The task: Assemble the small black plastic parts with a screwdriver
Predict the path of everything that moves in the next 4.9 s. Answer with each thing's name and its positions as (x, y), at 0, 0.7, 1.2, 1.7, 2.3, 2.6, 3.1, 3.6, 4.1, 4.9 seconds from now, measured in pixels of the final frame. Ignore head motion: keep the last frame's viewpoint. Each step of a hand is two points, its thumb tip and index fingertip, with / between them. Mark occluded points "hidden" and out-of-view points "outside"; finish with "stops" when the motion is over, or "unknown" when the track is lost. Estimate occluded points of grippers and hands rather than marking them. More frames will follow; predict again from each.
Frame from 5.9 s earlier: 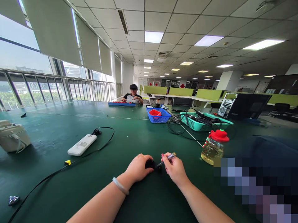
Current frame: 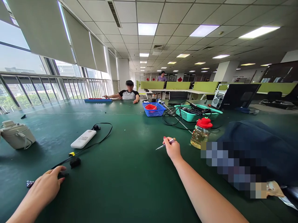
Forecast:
silver precision screwdriver: (167, 144) (166, 144) (166, 144) (166, 144) (159, 148) (156, 151) (149, 165) (149, 167) stops
black plastic housing: (75, 162) (77, 159) (77, 158) (75, 160) (143, 153) stops
left hand: (62, 173)/(65, 169) (75, 160)/(82, 151) (74, 157)/(82, 149) (76, 158)/(80, 154) (141, 153)/(145, 153) (147, 153)/(150, 148) (145, 154)/(150, 149) stops
right hand: (164, 136)/(164, 145) (164, 136)/(164, 145) (164, 136)/(163, 145) (163, 136)/(163, 145) (153, 143)/(158, 153) (150, 147)/(153, 155) (142, 161)/(146, 166) (142, 162)/(148, 168) (142, 161)/(147, 167) (142, 163)/(147, 166)

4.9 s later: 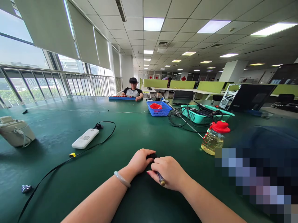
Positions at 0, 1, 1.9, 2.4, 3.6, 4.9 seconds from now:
silver precision screwdriver: (159, 175) (149, 183) (154, 176) (158, 175) (164, 165) (166, 149)
right hand: (150, 170)/(155, 174) (143, 181)/(148, 179) (147, 167)/(152, 173) (150, 168)/(155, 174) (156, 159)/(161, 169) (164, 146)/(163, 151)

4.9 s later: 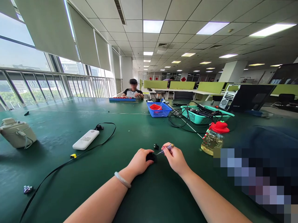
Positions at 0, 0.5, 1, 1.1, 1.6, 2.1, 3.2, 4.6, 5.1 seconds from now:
silver precision screwdriver: (166, 149) (164, 156) (163, 155) (163, 154) (172, 144) (167, 146) (173, 145) (170, 148) (170, 148)
black plastic housing: (150, 157) (151, 158) (152, 158) (152, 158) (152, 158) (152, 157) (154, 161) (79, 163) (78, 163)
left hand: (152, 162)/(154, 153) (153, 163)/(154, 152) (154, 163)/(154, 154) (154, 163)/(154, 154) (149, 152)/(152, 144) (156, 160)/(157, 151) (154, 164)/(157, 161) (74, 156)/(80, 154) (74, 159)/(80, 156)
right hand: (164, 146)/(163, 152) (161, 154)/(160, 159) (159, 154)/(158, 160) (159, 152)/(159, 158) (172, 141)/(168, 142) (166, 145)/(164, 146) (173, 140)/(170, 143) (169, 143)/(167, 147) (169, 143)/(167, 147)

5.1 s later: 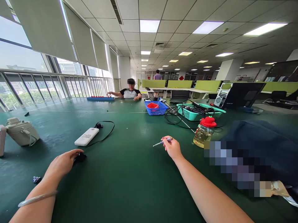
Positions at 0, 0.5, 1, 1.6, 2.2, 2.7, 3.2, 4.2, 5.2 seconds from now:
silver precision screwdriver: (163, 142) (162, 142) (162, 142) (163, 142) (163, 142) (162, 142) (162, 142) (157, 152) (151, 162)
black plastic housing: (81, 157) (83, 156) (83, 156) (83, 156) (83, 156) (83, 156) (128, 147) (147, 148) (146, 148)
left hand: (76, 153)/(82, 151) (73, 158)/(70, 159) (77, 160)/(72, 163) (81, 152)/(81, 150) unknown
right hand: (162, 137)/(161, 141) (162, 137)/(161, 141) (161, 138)/(160, 142) (161, 138)/(161, 142) (161, 138)/(160, 142) (161, 138)/(160, 142) (159, 138)/(158, 142) (152, 148)/(153, 156) (148, 159)/(150, 161)

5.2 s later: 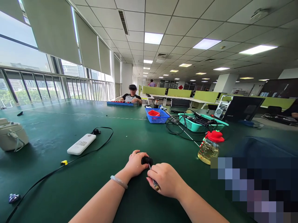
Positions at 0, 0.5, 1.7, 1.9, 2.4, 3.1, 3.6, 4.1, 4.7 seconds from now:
silver precision screwdriver: (154, 180) (154, 180) (160, 173) (160, 173) (162, 167) (162, 167) (161, 165) (163, 161) (162, 159)
right hand: (150, 176)/(153, 179) (149, 175)/(151, 178) (152, 175)/(156, 176) (152, 174)/(156, 175) (156, 163)/(158, 171) (156, 162)/(157, 172) (156, 161)/(157, 170) (159, 156)/(158, 164) (159, 155)/(156, 161)

